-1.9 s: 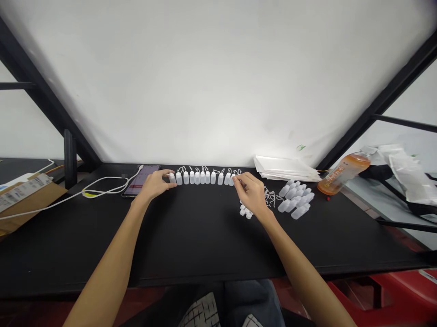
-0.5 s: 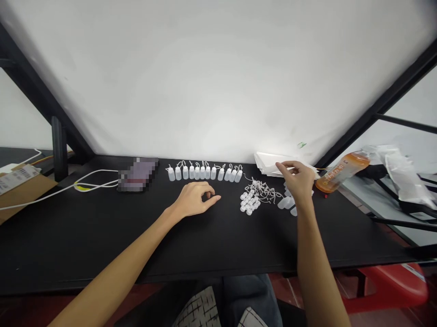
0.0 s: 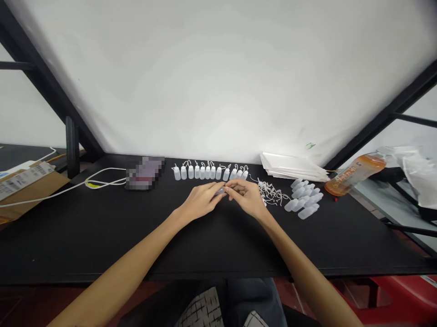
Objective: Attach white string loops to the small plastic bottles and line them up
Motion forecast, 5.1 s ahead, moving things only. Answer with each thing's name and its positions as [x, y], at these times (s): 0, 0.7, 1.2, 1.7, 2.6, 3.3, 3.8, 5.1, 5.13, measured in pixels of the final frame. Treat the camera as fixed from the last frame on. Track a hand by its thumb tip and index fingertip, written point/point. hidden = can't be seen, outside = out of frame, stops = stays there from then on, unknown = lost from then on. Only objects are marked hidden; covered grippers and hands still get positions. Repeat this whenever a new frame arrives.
white string loop: hidden hidden [254, 186] [260, 179] [234, 196] [226, 195] [228, 199] [223, 200] [223, 200]
left hand: [223, 194]/[227, 188] [219, 188]/[219, 191] [217, 186]/[218, 188] [224, 196]/[224, 198] [224, 193]/[233, 196] [222, 190]/[225, 197] [223, 193]/[227, 190] [219, 190]/[228, 190] [219, 189]/[228, 190]
right hand: [225, 188]/[225, 188] [260, 185]/[256, 180] [255, 185]/[251, 186] [262, 174]/[260, 176] [231, 190]/[229, 191] [227, 194]/[222, 190] [225, 194]/[223, 188] [222, 200]/[221, 200] [222, 200]/[221, 200]

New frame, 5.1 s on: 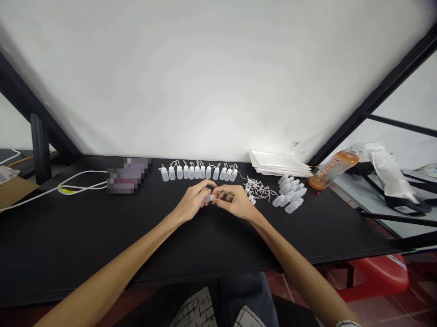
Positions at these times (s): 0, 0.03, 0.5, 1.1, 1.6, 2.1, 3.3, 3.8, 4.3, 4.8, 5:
small translucent plastic bottle: [208, 198] [208, 198] [211, 200] [210, 195] [214, 188] [214, 188] [213, 190] [211, 187] [213, 191] [214, 192] [216, 194]
white string loop: [213, 200] [213, 200] [214, 199] [213, 196] [220, 187] [219, 188] [217, 189] [221, 184] [220, 189] [218, 190] [220, 192]
right hand: [212, 200]/[211, 199] [212, 200]/[211, 199] [212, 202]/[215, 201] [214, 198]/[216, 196] [224, 190]/[217, 184] [219, 190]/[215, 186] [217, 190]/[217, 190] [221, 188]/[219, 183] [220, 190]/[218, 189] [218, 191]/[219, 191] [218, 189]/[220, 193]

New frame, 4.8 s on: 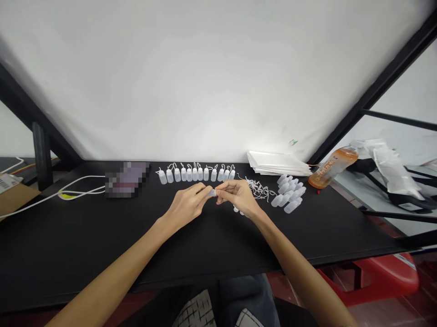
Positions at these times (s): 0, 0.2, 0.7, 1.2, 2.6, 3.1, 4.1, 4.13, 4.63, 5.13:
small translucent plastic bottle: [211, 193] [213, 195] [204, 184] [200, 186] [208, 191] [208, 193] [199, 187] [199, 187] [201, 192] [201, 192]
white string loop: [215, 192] [217, 194] [214, 183] [211, 183] [211, 190] hidden hidden hidden hidden hidden
small white nozzle cap: hidden hidden hidden hidden [236, 186] [213, 191] [203, 185] [203, 186] [204, 191] [203, 190]
left hand: [208, 194]/[211, 193] [211, 197]/[213, 196] [207, 184]/[210, 188] [206, 178]/[206, 184] [205, 190]/[212, 193] [205, 192]/[215, 193] [196, 185]/[203, 185] stops
right hand: [214, 192]/[216, 193] [215, 191]/[217, 194] [219, 186]/[216, 187] [218, 185]/[217, 186] [238, 182]/[238, 185] [216, 186]/[216, 190] [202, 184]/[202, 190] [202, 184]/[203, 191] [206, 188]/[206, 190] [205, 188]/[206, 191]

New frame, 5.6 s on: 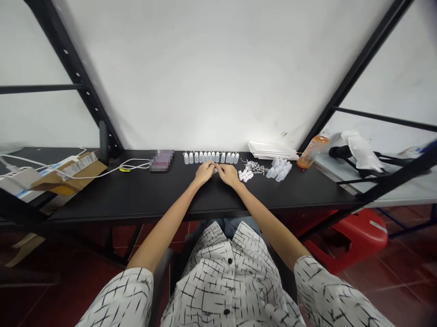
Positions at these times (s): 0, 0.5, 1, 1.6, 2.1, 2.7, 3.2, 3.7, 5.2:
small translucent plastic bottle: [214, 170] [214, 169] [213, 168] [211, 167] [213, 167] [213, 163] [210, 157] [210, 160] [214, 167]
small white nozzle cap: [217, 167] [216, 167] [216, 168] [214, 167] [217, 168] [217, 162] [211, 152] [212, 154] [216, 166]
left hand: [213, 166]/[216, 168] [211, 164]/[215, 169] [210, 164]/[215, 167] [207, 163]/[213, 165] [209, 162]/[214, 165] [212, 158]/[215, 163] [213, 153]/[214, 156] [214, 154]/[214, 158] [217, 163]/[217, 168]
right hand: [216, 165]/[219, 175] [214, 163]/[218, 175] [214, 164]/[218, 171] [212, 162]/[216, 171] [213, 161]/[217, 171] [220, 155]/[218, 169] [214, 164]/[215, 165] [216, 163]/[218, 164] [220, 159]/[221, 161]

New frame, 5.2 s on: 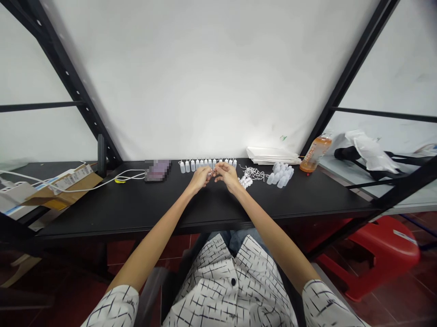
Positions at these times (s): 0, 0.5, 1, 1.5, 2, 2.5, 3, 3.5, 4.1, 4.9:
small translucent plastic bottle: [209, 174] [209, 175] [209, 175] [209, 175] [210, 175] [209, 175] [210, 175] [211, 174] [212, 172] [198, 172]
small white nozzle cap: [212, 173] [211, 173] [212, 173] [212, 173] [212, 173] [211, 174] [213, 174] [213, 173] [215, 170] [200, 171]
left hand: [213, 170]/[212, 175] [213, 170]/[212, 175] [214, 171]/[213, 177] [213, 172]/[213, 177] [212, 174]/[212, 179] [211, 175]/[212, 180] [213, 174]/[213, 178] [214, 173]/[213, 178] [215, 174]/[217, 170] [202, 175]/[198, 175]

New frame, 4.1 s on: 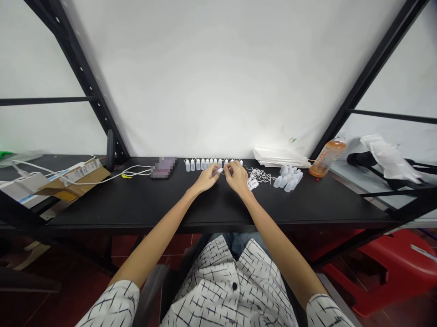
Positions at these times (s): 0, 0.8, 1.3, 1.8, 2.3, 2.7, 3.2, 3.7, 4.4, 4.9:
small translucent plastic bottle: [217, 172] [203, 171] [189, 168] [186, 168] stops
small white nozzle cap: [221, 170] [205, 170] [190, 166] [186, 166] stops
left hand: [220, 174]/[222, 170] [207, 174]/[203, 174] [194, 175]/[189, 172] [190, 175]/[184, 173] [190, 173]/[184, 171] [192, 168]/[183, 164] [200, 162]/[200, 163] [203, 164]/[203, 167] [204, 165]/[205, 169] [221, 175]/[222, 174]
right hand: [227, 168]/[224, 170] [226, 169]/[223, 168] [224, 170]/[222, 172] [224, 171]/[222, 174] [223, 173]/[221, 175] [222, 174]/[220, 176] [228, 170]/[225, 170] [266, 163]/[268, 164] [274, 175]/[278, 178] [269, 170]/[268, 174]

